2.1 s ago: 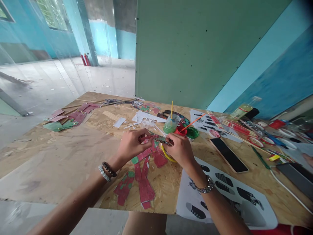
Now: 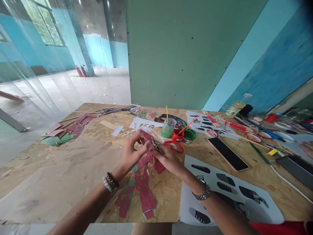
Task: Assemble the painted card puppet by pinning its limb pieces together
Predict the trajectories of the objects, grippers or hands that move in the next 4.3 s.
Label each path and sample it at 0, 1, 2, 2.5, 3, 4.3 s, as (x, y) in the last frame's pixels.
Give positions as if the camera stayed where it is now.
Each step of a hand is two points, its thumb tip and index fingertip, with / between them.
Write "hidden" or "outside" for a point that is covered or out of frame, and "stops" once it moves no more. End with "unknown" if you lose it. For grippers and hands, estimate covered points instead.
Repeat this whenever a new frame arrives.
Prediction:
metal hole punch pliers: (157, 148) (158, 148) (161, 146) (161, 149) (160, 148) (166, 139)
small red card limb piece: (146, 136) (142, 137) (146, 145) hidden hidden (128, 132)
left hand: (149, 140)/(146, 145) (150, 141)/(145, 148) (150, 146)/(151, 145) (149, 148)/(148, 148) (148, 147)/(146, 149) (134, 128)/(133, 132)
right hand: (150, 149)/(154, 158) (156, 151)/(159, 155) (163, 145)/(161, 143) (162, 147)/(160, 147) (164, 146)/(161, 148) (166, 141)/(164, 141)

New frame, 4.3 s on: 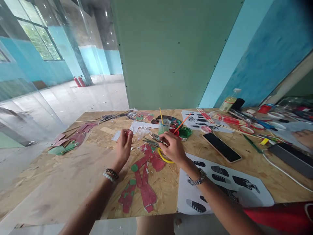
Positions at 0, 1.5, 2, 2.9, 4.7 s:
metal hole punch pliers: (159, 139) (203, 173) stops
red and green card puppet torso: (156, 159) (154, 161) (157, 159) (157, 159) (157, 147)
small red card limb piece: (126, 136) (128, 134) (134, 137) (145, 150) (140, 148)
left hand: (132, 132)/(131, 136) (132, 131)/(132, 138) (138, 133)/(137, 141) (149, 151)/(146, 153) (145, 139)/(144, 147)
right hand: (161, 142)/(159, 142) (149, 159)/(147, 157) (152, 148)/(153, 149) (154, 146)/(153, 148) (157, 141)/(159, 147)

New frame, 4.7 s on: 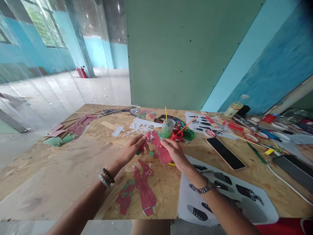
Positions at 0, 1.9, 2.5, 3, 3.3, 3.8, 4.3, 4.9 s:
red and green card puppet torso: (160, 148) (157, 144) (160, 143) (158, 145) (157, 146) (157, 145) (155, 156) (160, 166)
small red card limb piece: (142, 146) (149, 148) (150, 152) (150, 152) (149, 152) (150, 152) hidden hidden
left hand: (148, 137)/(146, 145) (157, 150)/(149, 154) (157, 147)/(152, 150) (158, 148)/(152, 153) (158, 149)/(152, 153) (154, 149)/(150, 154) (148, 142)/(144, 131) (158, 172)/(157, 160)

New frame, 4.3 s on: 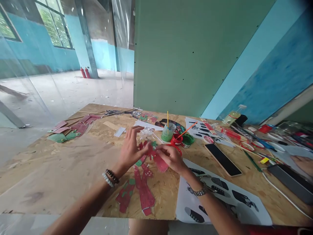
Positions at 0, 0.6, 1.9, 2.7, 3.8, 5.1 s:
metal hole punch pliers: (205, 182) hidden (169, 148) (160, 147) (161, 153) (164, 154)
red and green card puppet torso: (157, 157) (161, 166) (149, 147) (150, 140) (149, 142) (155, 145)
left hand: (151, 142)/(147, 132) (159, 172)/(158, 161) (149, 141)/(149, 146) (150, 137)/(147, 141) (151, 138)/(146, 143) (154, 144)/(152, 146)
right hand: (156, 151)/(156, 154) (152, 163)/(154, 154) (172, 152)/(171, 151) (162, 148)/(165, 160) (164, 151)/(159, 159) (159, 157)/(162, 164)

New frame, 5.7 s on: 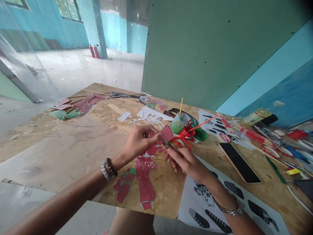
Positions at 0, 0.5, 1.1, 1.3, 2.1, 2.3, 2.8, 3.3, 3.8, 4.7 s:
metal hole punch pliers: (169, 147) (168, 149) (169, 153) (169, 152) (169, 148) (169, 148) (174, 144) (171, 145) (171, 145) (196, 159)
red and green card puppet torso: (161, 138) (162, 140) (163, 141) (162, 140) (163, 137) (162, 136) (163, 136) (161, 138) (159, 141) (153, 125)
left hand: (163, 135)/(158, 140) (163, 135)/(160, 139) (162, 136)/(160, 140) (162, 136)/(161, 139) (162, 135)/(159, 138) (160, 133)/(157, 136) (158, 140)/(156, 139) (159, 141)/(154, 141) (158, 143)/(151, 143) (153, 124)/(148, 130)
right hand: (167, 148)/(167, 161) (167, 151)/(169, 163) (172, 143)/(172, 164) (172, 143)/(172, 164) (171, 140)/(172, 158) (173, 139)/(168, 158) (175, 140)/(170, 158) (171, 146)/(170, 155) (170, 148)/(172, 153) (194, 163)/(202, 167)

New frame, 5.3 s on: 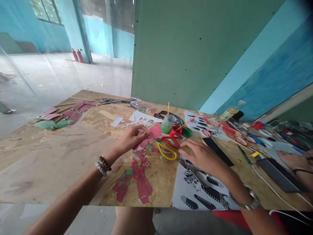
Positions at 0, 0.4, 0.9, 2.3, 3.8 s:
red and green card puppet torso: (151, 135) (154, 140) (152, 144) (158, 139) (158, 137)
small red card limb piece: hidden hidden hidden (141, 140) (148, 144)
left hand: (152, 133)/(147, 137) (153, 142)/(149, 132) (152, 136)/(143, 134) (143, 145)/(144, 142) (155, 145)/(152, 144)
right hand: (180, 150)/(180, 148) (155, 136)/(152, 135) (150, 147)/(154, 146) (159, 137)/(167, 142) (159, 134)/(167, 140)

